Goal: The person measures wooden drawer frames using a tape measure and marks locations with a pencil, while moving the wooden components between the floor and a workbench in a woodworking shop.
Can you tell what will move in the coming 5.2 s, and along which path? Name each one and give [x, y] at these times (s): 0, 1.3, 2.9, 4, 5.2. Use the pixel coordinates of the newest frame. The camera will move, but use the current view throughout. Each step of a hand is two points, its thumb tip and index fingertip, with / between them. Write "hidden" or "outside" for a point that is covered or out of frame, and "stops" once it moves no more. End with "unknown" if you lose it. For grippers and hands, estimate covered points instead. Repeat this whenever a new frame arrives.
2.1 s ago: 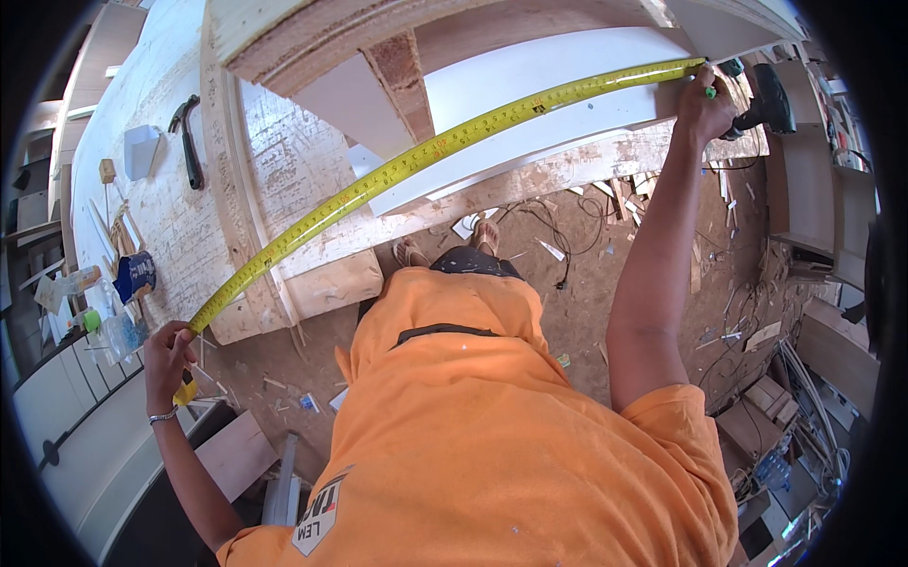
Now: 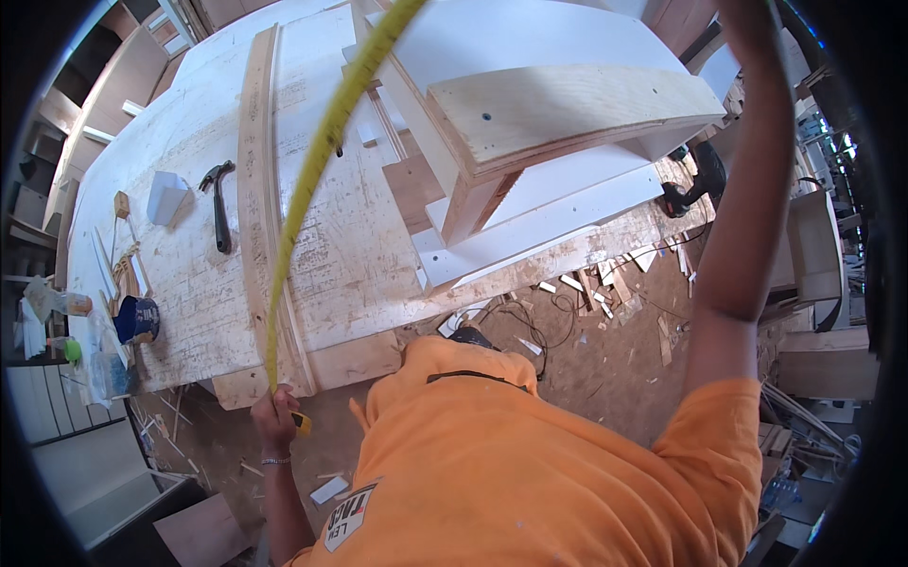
yellow tape measure: [297, 421] [243, 443] outside [101, 511] [92, 372]
green pencil: hidden [561, 126] [195, 372] [74, 386] [253, 506]
left hand: [280, 389]/[289, 390] [211, 398]/[243, 393] [305, 514]/[326, 512] [176, 498]/[186, 501] [100, 338]/[94, 338]
right hand: outside [496, 134]/[494, 57] [179, 384]/[195, 381] [64, 380]/[75, 383] [241, 491]/[253, 494]

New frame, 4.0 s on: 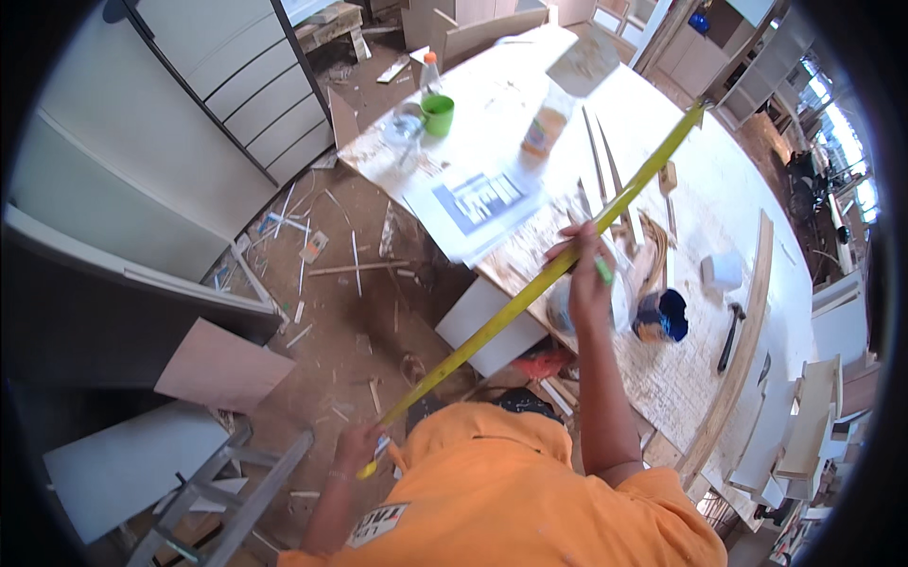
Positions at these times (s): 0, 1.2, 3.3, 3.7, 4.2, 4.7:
yellow tape measure: [369, 465] [440, 185] hidden hidden [478, 206] [478, 206]
green pencil: [602, 266] [515, 519] hidden hidden hidden hidden
white wooden drawer frame: [814, 418] [814, 418] [814, 418] [814, 418] [815, 469] [817, 453]
left hand: [382, 428]/[381, 434] [467, 164]/[450, 147] unknown
right hand: [591, 226]/[561, 237] [529, 504]/[508, 503] [723, 535]/[720, 532] [777, 521]/[776, 517] [802, 488]/[816, 481] [827, 461]/[836, 447]

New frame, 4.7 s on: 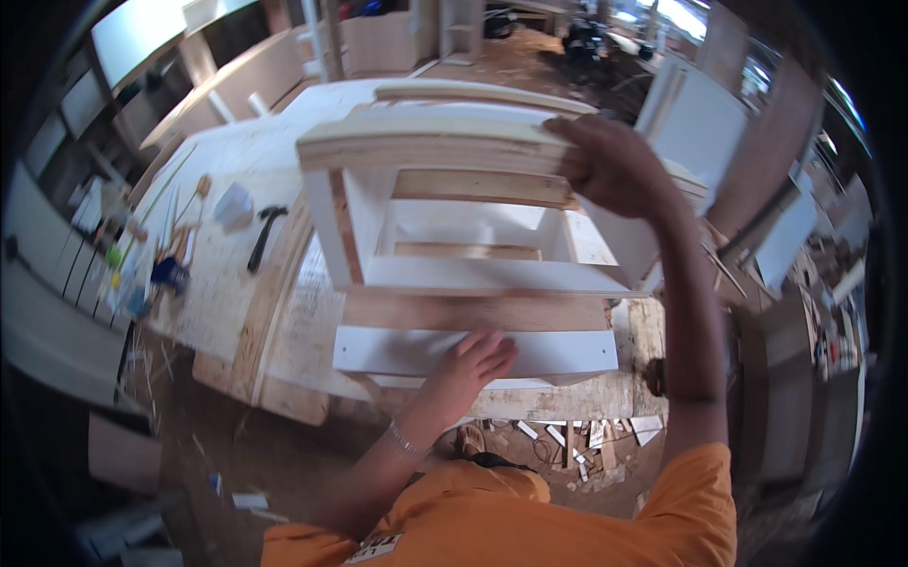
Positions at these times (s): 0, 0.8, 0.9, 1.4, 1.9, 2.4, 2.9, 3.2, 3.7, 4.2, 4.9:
white wooden drawer frame: [475, 198] [439, 203] [352, 226] [183, 533] [259, 550] [279, 523] [281, 491] [287, 492] [264, 497] stops
white wooden drawer frame: [475, 333] [475, 333] [475, 333] [475, 333] [475, 333] [475, 333] [475, 333] [475, 333] [475, 333] [475, 333] [459, 358]
left hand: [486, 335]/[500, 332] [439, 294]/[470, 310] [371, 349]/[407, 339] outside outside [244, 536]/[244, 536] [266, 508]/[265, 503] [278, 506]/[281, 505] [285, 533]/[290, 534] [285, 450]/[294, 443] [447, 370]/[432, 356]
right hand: [582, 177]/[555, 130] [607, 186]/[375, 147] [585, 300]/[150, 326] unknown

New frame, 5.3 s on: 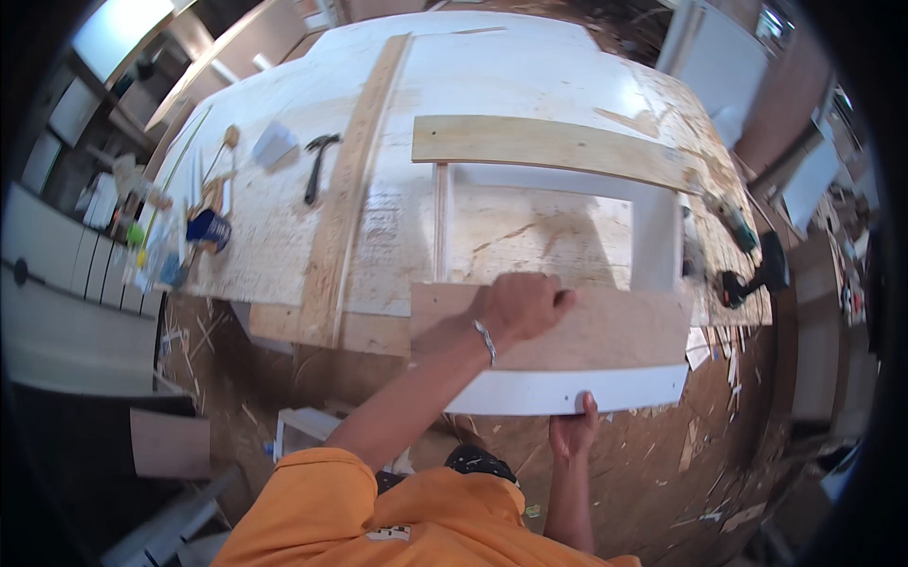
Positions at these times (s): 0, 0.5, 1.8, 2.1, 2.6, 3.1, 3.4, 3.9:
white wooden drawer frame: [553, 269] [410, 223] [292, 562] [287, 526] [320, 500] [336, 506] stops
left hand: [574, 296]/[545, 300] [406, 349]/[391, 352] outside/[326, 566] outside outside outside outside [217, 517]/[222, 519]
right hand: [590, 396]/[583, 379] [603, 390]/[582, 349] outside [308, 550]/[305, 537] [347, 525]/[344, 515] [358, 530]/[359, 525] [311, 504]/[324, 498] [289, 484]/[293, 486]

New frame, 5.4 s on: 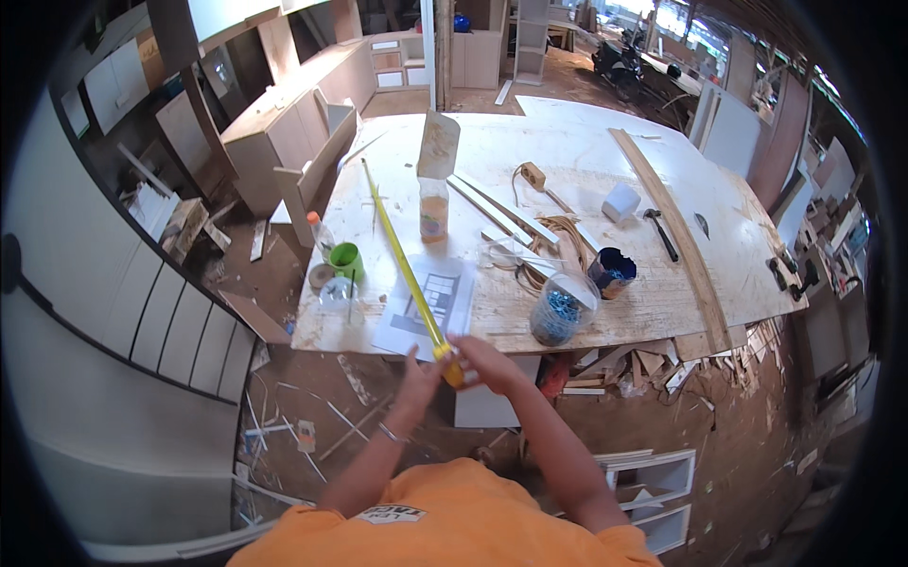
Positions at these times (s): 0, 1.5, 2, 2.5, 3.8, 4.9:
yellow tape measure: [450, 369] outside outside outside hidden outside
left hand: [449, 357]/[419, 349] [687, 437]/[689, 440] [653, 454]/[654, 458] [615, 529]/[613, 530] [601, 550]/[599, 551] [603, 552]/[597, 549]
right hand: [455, 338]/[451, 351] outside outside outside unknown

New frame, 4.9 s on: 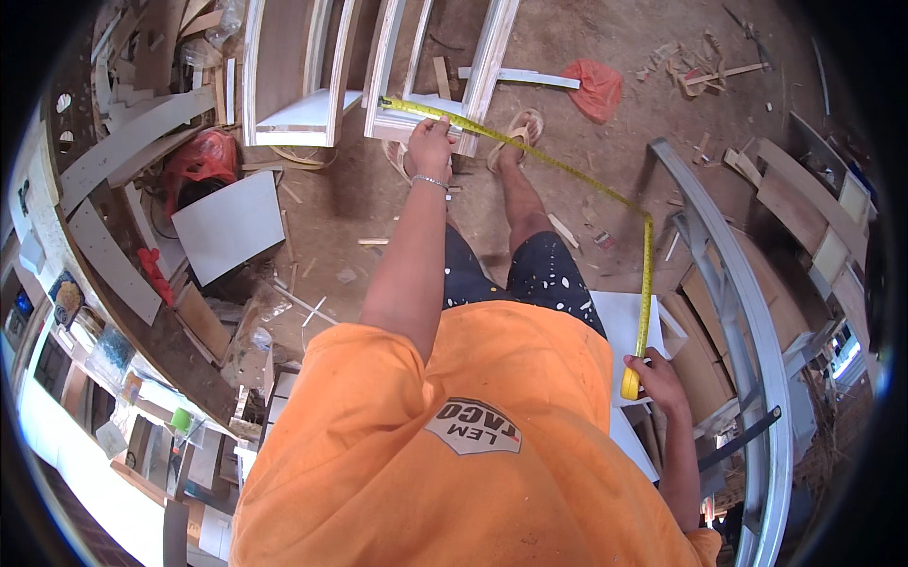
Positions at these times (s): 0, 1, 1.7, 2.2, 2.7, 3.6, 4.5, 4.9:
left hand: [447, 116]/[441, 120] [443, 113]/[446, 116] [442, 117]/[445, 121] [440, 119]/[445, 122] [440, 118]/[446, 123] [440, 117]/[447, 122] [436, 117]/[444, 122] [427, 114]/[435, 119]

